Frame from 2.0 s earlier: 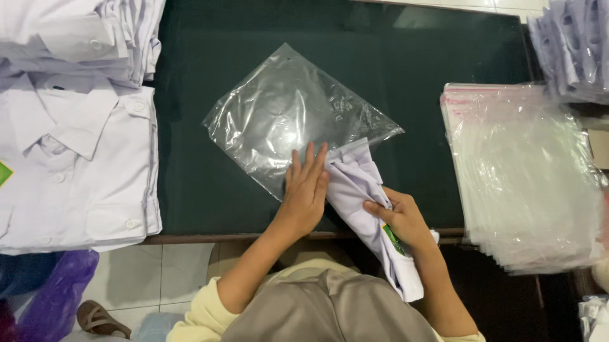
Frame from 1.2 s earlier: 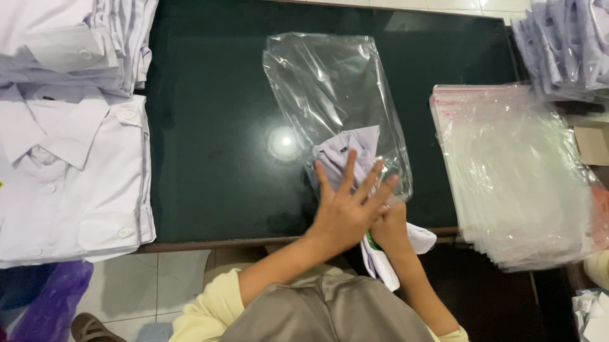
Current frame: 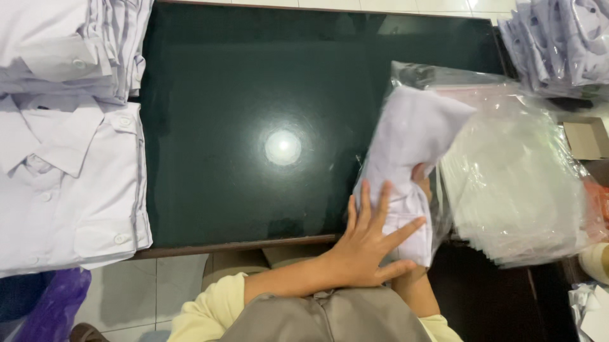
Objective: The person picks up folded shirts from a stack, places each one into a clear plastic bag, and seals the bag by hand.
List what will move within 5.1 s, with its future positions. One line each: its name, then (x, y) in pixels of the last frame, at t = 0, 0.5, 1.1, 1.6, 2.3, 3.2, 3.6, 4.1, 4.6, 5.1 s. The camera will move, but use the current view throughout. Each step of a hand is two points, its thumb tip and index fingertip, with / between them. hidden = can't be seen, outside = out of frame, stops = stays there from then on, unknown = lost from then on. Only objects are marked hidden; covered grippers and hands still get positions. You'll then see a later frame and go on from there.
folded white shirt with green badge: (407, 173) (423, 166) (352, 162) (348, 170) (350, 175) (333, 160) (321, 160) (311, 140) (297, 129) (297, 125)
clear plastic bag: (419, 163) (433, 166) (356, 169) (348, 170) (350, 175) (336, 165) (322, 168) (312, 146) (298, 135) (297, 132)
left hand: (415, 273)/(422, 221) (389, 250)/(367, 193) (307, 195)/(322, 191) (334, 205)/(333, 196) (323, 209)/(326, 202) (338, 231)/(328, 209) (349, 222)/(335, 191) (309, 209)/(296, 174) (292, 194)/(293, 175) (265, 221)/(277, 204)
right hand: (395, 165)/(395, 156) (399, 157)/(406, 149) (338, 149)/(350, 140) (364, 146)/(394, 125) (340, 241)/(342, 197) (341, 211)/(345, 176) (366, 195)/(356, 182) (347, 179)/(329, 177) (333, 199)/(327, 196) (392, 201)/(380, 197)

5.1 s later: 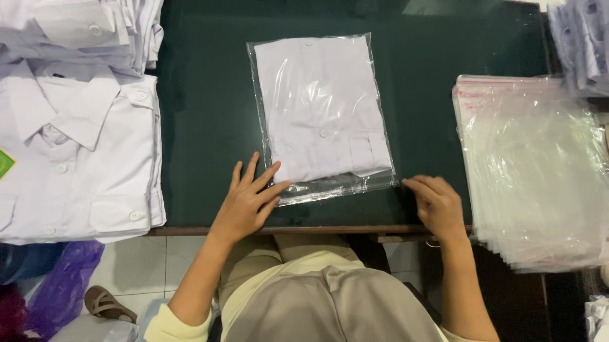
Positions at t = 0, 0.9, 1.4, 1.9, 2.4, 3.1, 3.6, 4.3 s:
folded white shirt with green badge: (322, 107) (322, 107) (323, 107) (325, 107) (329, 131) stops
clear plastic bag: (322, 115) (322, 114) (323, 111) (325, 110) (329, 133) stops
left hand: (281, 205)/(294, 189) (296, 204)/(295, 198) (345, 177)/(347, 177) (344, 186)/(345, 182) (339, 208)/(337, 208) (352, 209)/(347, 208) (359, 198)/(352, 196) (357, 192)/(349, 193)
right hand: (414, 195)/(401, 190) (399, 186)/(389, 187) (405, 181)/(397, 187) (385, 187)/(375, 189) (376, 203)/(374, 206) (386, 205)/(375, 210) (384, 195)/(386, 196) (343, 214)/(348, 181)

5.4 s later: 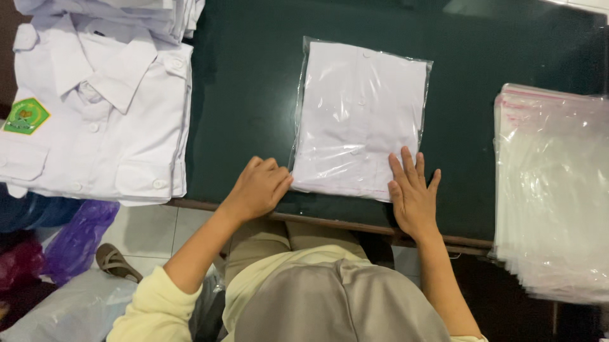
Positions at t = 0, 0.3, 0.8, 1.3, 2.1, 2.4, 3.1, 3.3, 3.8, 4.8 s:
left hand: (294, 184)/(281, 191) (297, 177)/(281, 184) (369, 192)/(378, 158) (363, 186)/(377, 155) (312, 187)/(329, 175) (309, 187)/(318, 185) (301, 192)/(315, 178) (306, 188)/(316, 179) (315, 193)/(327, 180) (313, 205)/(312, 203)
right hand: (393, 188)/(391, 161) (395, 187)/(393, 161) (394, 187)/(392, 161) (319, 201)/(317, 166) (398, 190)/(396, 164) (395, 198)/(379, 187) (390, 216)/(385, 191) (395, 206)/(388, 191) (407, 185)/(400, 177) (410, 196)/(412, 200)

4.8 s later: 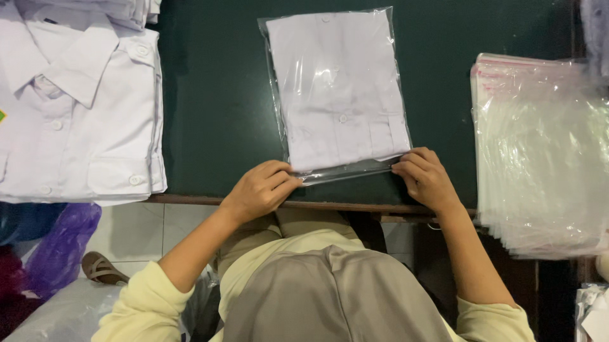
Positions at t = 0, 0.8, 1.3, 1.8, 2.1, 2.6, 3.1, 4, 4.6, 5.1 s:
left hand: (298, 189)/(298, 188) (346, 190)/(360, 176) (343, 191)/(354, 178) (342, 192)/(356, 178) (342, 192)/(356, 177) (343, 192)/(356, 177) (343, 192)/(356, 177) (346, 195)/(355, 177) (334, 208)/(343, 184) (302, 200)/(306, 193)
right hand: (395, 173)/(396, 176) (368, 192)/(369, 187) (366, 197)/(364, 193) (362, 194)/(361, 193) (361, 192)/(359, 189) (365, 194)/(361, 194) (357, 192)/(357, 191) (359, 205)/(354, 201) (376, 250)/(374, 243) (360, 246)/(349, 235)

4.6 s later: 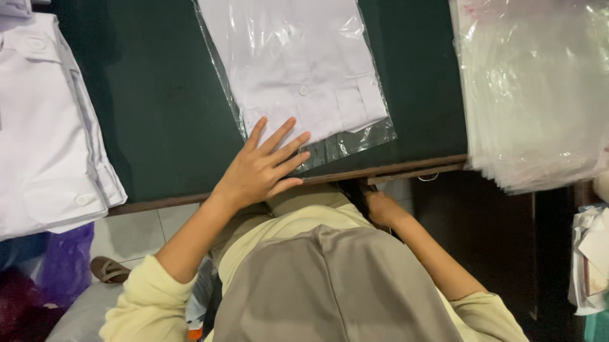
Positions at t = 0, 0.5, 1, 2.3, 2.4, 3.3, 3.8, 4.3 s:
folded white shirt with green badge: (290, 57) (287, 58) (287, 56) (287, 60) (287, 60) (286, 59) (287, 60) (273, 91)
clear plastic bag: (292, 66) (290, 67) (289, 65) (285, 59) (285, 59) (285, 59) (286, 59) (270, 89)
left hand: (307, 188)/(313, 159) (269, 186)/(272, 178) (266, 187)/(269, 180) (228, 151)/(226, 156) (226, 151)/(225, 156) (285, 157)/(293, 129) (287, 166)/(287, 131) (257, 181)/(262, 155)
right hand: (367, 212)/(364, 205) (346, 216)/(334, 206) (405, 151)/(394, 149) (375, 128)/(373, 128) (376, 129)/(374, 127) (400, 116)/(399, 106) (339, 169)/(346, 117) (368, 159)/(337, 142)

